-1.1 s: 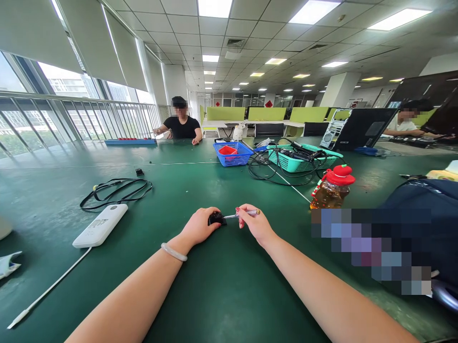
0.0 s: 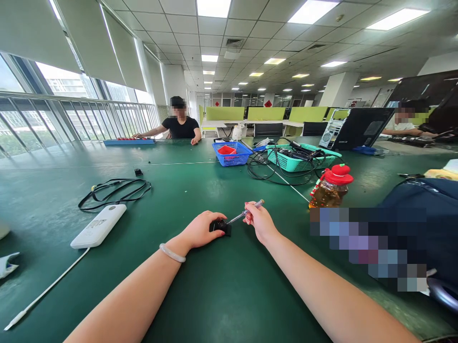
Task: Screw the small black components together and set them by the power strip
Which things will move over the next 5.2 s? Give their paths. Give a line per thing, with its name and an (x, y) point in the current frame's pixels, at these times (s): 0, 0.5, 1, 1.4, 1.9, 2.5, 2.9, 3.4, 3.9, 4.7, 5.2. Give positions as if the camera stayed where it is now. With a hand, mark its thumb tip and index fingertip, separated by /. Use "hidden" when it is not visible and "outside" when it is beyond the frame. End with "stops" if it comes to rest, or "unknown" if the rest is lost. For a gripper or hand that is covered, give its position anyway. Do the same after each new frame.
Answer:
silver precision screwdriver: (245, 212) (243, 212) (245, 213) (245, 211) (246, 211) (235, 229) (229, 239) (229, 236) (241, 216) stops
black plastic housing: (221, 228) (221, 227) (221, 227) (220, 224) (220, 222) (216, 220) (215, 219) (214, 218) (216, 220) stops
left hand: (223, 232)/(227, 220) (224, 232)/(226, 222) (224, 231)/(227, 221) (223, 229)/(226, 218) (222, 227)/(224, 218) (219, 224)/(221, 216) (216, 222)/(218, 215) (217, 222)/(218, 214) (219, 224)/(221, 213) (220, 227)/(222, 216) (220, 228)/(222, 215)
right hand: (244, 203)/(248, 209) (239, 207)/(242, 211) (241, 205)/(245, 211) (240, 205)/(243, 212) (241, 204)/(244, 211) (229, 228)/(229, 232) (223, 238)/(224, 239) (224, 235)/(224, 237) (235, 214)/(234, 218) (230, 217)/(231, 224) (232, 217)/(233, 225)

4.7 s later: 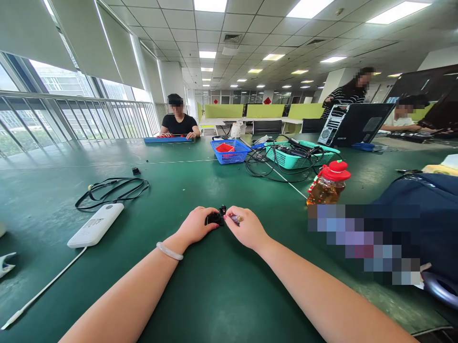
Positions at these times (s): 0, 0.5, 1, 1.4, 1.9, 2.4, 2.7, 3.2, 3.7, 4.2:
silver precision screwdriver: (233, 218) (236, 216) (235, 222) (230, 227) (236, 217) (236, 214) (246, 205) (239, 209) (241, 207) (243, 206)
left hand: (217, 225)/(220, 214) (218, 226)/(220, 213) (218, 226)/(219, 213) (220, 228)/(222, 216) (220, 229)/(222, 216) (219, 220)/(220, 209) (212, 212)/(215, 203) (221, 223)/(222, 214) (217, 218)/(217, 206) (225, 229)/(225, 226)
right hand: (227, 215)/(228, 222) (229, 214)/(230, 222) (228, 221)/(229, 228) (223, 229)/(223, 233) (229, 214)/(229, 221) (230, 213)/(230, 220) (242, 200)/(241, 207) (235, 208)/(233, 211) (239, 204)/(236, 208) (243, 200)/(240, 206)

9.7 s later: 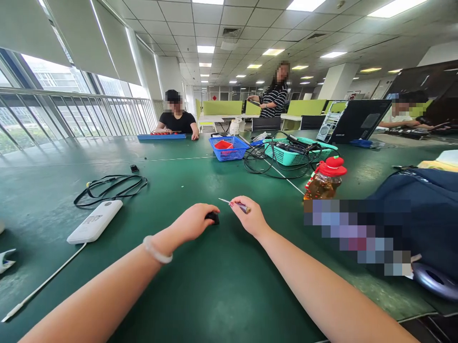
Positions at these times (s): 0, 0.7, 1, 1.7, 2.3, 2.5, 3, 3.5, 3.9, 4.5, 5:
silver precision screwdriver: (236, 204) (227, 225) (225, 228) (229, 220) (227, 223) (228, 222) (228, 223) (230, 220) (235, 208) (234, 210) (232, 214)
left hand: (211, 220)/(219, 213) (212, 215)/(215, 207) stops
right hand: (231, 203)/(231, 208) (219, 223)/(223, 230) (217, 227)/(221, 231) (221, 217)/(222, 225) (218, 221)/(222, 228) (219, 220)/(223, 228) (219, 220)/(223, 228) (221, 217)/(223, 224) (227, 206)/(228, 211) (227, 206)/(228, 212) (223, 212)/(223, 217)

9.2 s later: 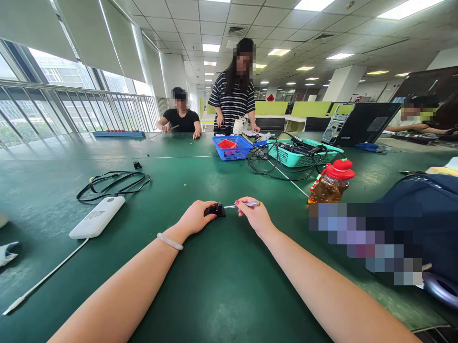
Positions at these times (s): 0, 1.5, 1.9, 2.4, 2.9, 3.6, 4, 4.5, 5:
silver precision screwdriver: (243, 205) (244, 203) (239, 207) (238, 209) (234, 218) (237, 209) (237, 209) (243, 205) (245, 202)
right hand: (235, 201)/(236, 207) (238, 198)/(237, 204) (232, 205)/(231, 212) (232, 206)/(231, 215) (227, 216)/(226, 223) (231, 208)/(228, 213) (231, 207)/(228, 213) (237, 202)/(233, 206) (241, 198)/(238, 203)

